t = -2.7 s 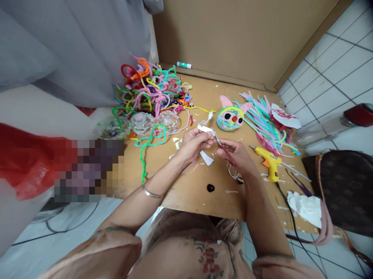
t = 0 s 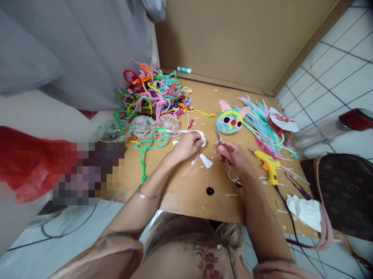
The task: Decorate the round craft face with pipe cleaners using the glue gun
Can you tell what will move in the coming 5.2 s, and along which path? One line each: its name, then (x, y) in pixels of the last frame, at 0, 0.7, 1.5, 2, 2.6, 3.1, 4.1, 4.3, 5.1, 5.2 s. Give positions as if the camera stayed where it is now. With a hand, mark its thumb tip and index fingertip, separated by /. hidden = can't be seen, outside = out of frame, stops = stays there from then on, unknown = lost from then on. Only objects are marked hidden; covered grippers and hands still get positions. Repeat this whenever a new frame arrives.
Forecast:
red-handled scissors: (227, 151) (225, 151) (223, 159) (221, 159) (222, 161) (222, 161) (222, 159) (222, 158) (234, 182) (234, 182)
white paper strip: (202, 138) (204, 134) (210, 138) (210, 140) (210, 143) (210, 143) (208, 141) (200, 131) (171, 127) (169, 126)
left hand: (202, 142)/(201, 147) (206, 138)/(206, 134) (208, 147)/(214, 138) (208, 147)/(215, 139) (207, 151)/(216, 142) (209, 152)/(216, 143) (211, 138)/(209, 136) (203, 132)/(199, 121) (171, 118)/(167, 114) (168, 136)/(164, 130)
right hand: (217, 145)/(214, 146) (214, 150)/(212, 148) (212, 163)/(208, 159) (210, 163)/(207, 158) (211, 166)/(208, 161) (211, 166)/(209, 163) (212, 166)/(207, 161) (212, 165)/(207, 155) (238, 186)/(232, 179) (237, 186)/(232, 178)

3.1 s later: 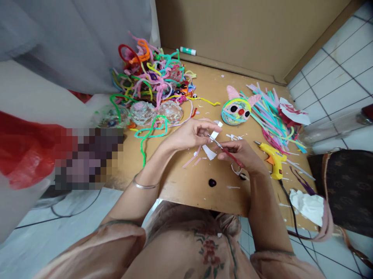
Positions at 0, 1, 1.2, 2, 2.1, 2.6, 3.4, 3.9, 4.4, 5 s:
red-handled scissors: (227, 153) (228, 151) (227, 150) (238, 175) (237, 175) (241, 178) (235, 174) (235, 173) (269, 180) (261, 157)
white paper strip: (214, 134) (212, 131) (205, 120) (174, 114) (171, 113) (174, 172) (195, 160) (195, 134) stops
bunch of thin white paper scraps: (234, 138) (234, 138) (234, 138) (234, 138) (234, 138) (234, 138) (234, 138) (234, 138) (237, 140) (225, 150)
left hand: (214, 143)/(222, 134) (216, 128)/(215, 126) (208, 121)/(204, 109) (174, 102)/(169, 98) (170, 123)/(165, 116) (170, 179)/(175, 175) (189, 174)/(200, 173) (195, 156)/(201, 147) (233, 143)/(236, 142) (233, 173)/(237, 168)
right hand: (215, 158)/(212, 155) (216, 158)/(210, 153) (216, 157)/(211, 146) (241, 179)/(235, 171) (240, 179)/(235, 171) (240, 181)/(240, 169) (233, 177)/(235, 168) (237, 178)/(236, 169) (267, 184)/(266, 176) (260, 161)/(257, 154)

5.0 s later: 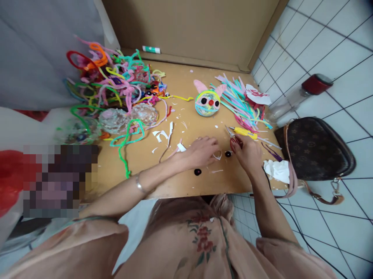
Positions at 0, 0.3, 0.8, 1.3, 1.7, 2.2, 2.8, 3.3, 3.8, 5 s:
red-handled scissors: (235, 139) (228, 135) stops
white paper strip: (171, 130) (171, 130) (171, 130) (171, 130) (177, 145) (156, 141) (154, 136) (152, 132) stops
pale pink pipe cleaner: (167, 147) (167, 147) (167, 147) (167, 147) (170, 151) (157, 136) (180, 134) (197, 128) (197, 123) (190, 137)
wedge-shaped white paper scrap: (181, 147) (181, 147) (181, 147) (181, 147) (175, 153) (157, 148) stops
bunch of thin white paper scraps: (206, 141) (201, 147) (193, 157) (193, 157) (185, 158) (161, 162) stops
left hand: (214, 159)/(218, 154) (209, 150)/(208, 153) (172, 130)/(176, 126) (161, 148)/(163, 142) (166, 154)/(167, 156) (156, 145)/(154, 151) (177, 128)/(182, 124) (195, 130)/(189, 139) (191, 125)/(186, 134) (193, 132)/(198, 133)
right hand: (234, 143)/(232, 138) (228, 139)/(227, 137) (209, 135)/(203, 131) (203, 158)/(202, 148) (185, 159)/(179, 148) (168, 141)/(161, 139) (185, 141)/(181, 141) (194, 137)/(193, 141) (198, 132)/(195, 138) (194, 139)/(195, 146)

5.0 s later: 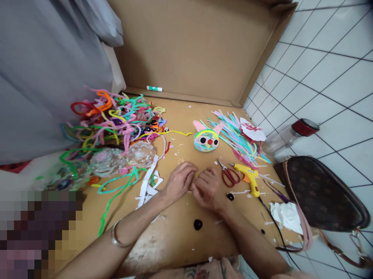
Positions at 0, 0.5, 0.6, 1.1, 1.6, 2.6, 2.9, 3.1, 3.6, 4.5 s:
teal green pipe cleaner: hidden hidden hidden hidden (270, 59) (200, 146) (209, 131) stops
left hand: (192, 173)/(197, 174) (194, 177)/(200, 179) (193, 177)/(199, 178) (194, 177)/(200, 178) (193, 175)/(200, 172) (181, 150)/(181, 150) (193, 140)/(193, 141) (191, 141)/(192, 141) stops
right hand: (193, 185)/(194, 191) (243, 123)/(240, 125) (240, 126)/(237, 127) (245, 122)/(244, 124) (269, 94)/(260, 94) (222, 148)/(217, 148) (223, 139)/(219, 137) (222, 141)/(217, 137) (220, 142)/(215, 138) (221, 143)/(215, 140)

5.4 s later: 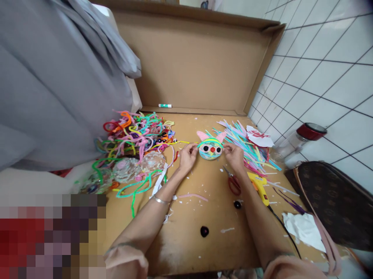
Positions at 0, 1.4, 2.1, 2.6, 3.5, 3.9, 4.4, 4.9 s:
teal green pipe cleaner: (211, 139) (213, 136) (215, 132) (214, 138) (212, 140) stops
left hand: (198, 148)/(198, 146) (197, 138)/(199, 139) (205, 146)/(206, 139) (204, 150)/(205, 141) stops
right hand: (224, 149)/(220, 147) (228, 132)/(224, 134) (230, 133)/(226, 134) (226, 136)/(222, 137) (226, 140)/(219, 141) (226, 139)/(219, 140) (225, 140)/(218, 141) (225, 142)/(217, 144)

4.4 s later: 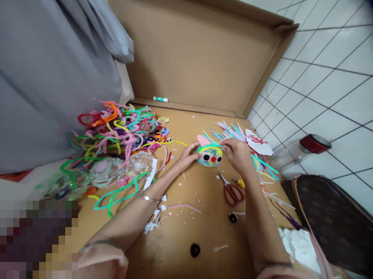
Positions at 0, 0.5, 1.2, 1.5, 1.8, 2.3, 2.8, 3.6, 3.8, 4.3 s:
left hand: (201, 157)/(203, 146) (200, 157)/(202, 147) (202, 150)/(203, 146) (204, 153)/(203, 147) (203, 152)/(201, 147) (201, 151)/(197, 147) stops
right hand: (225, 146)/(217, 147) (224, 148)/(216, 149) (223, 148)/(216, 149) (222, 149)/(215, 149) (227, 150)/(221, 150) (228, 153)/(219, 153) (223, 156)/(220, 156) (224, 156)/(215, 154) (223, 156)/(215, 153) (219, 156)/(218, 154)

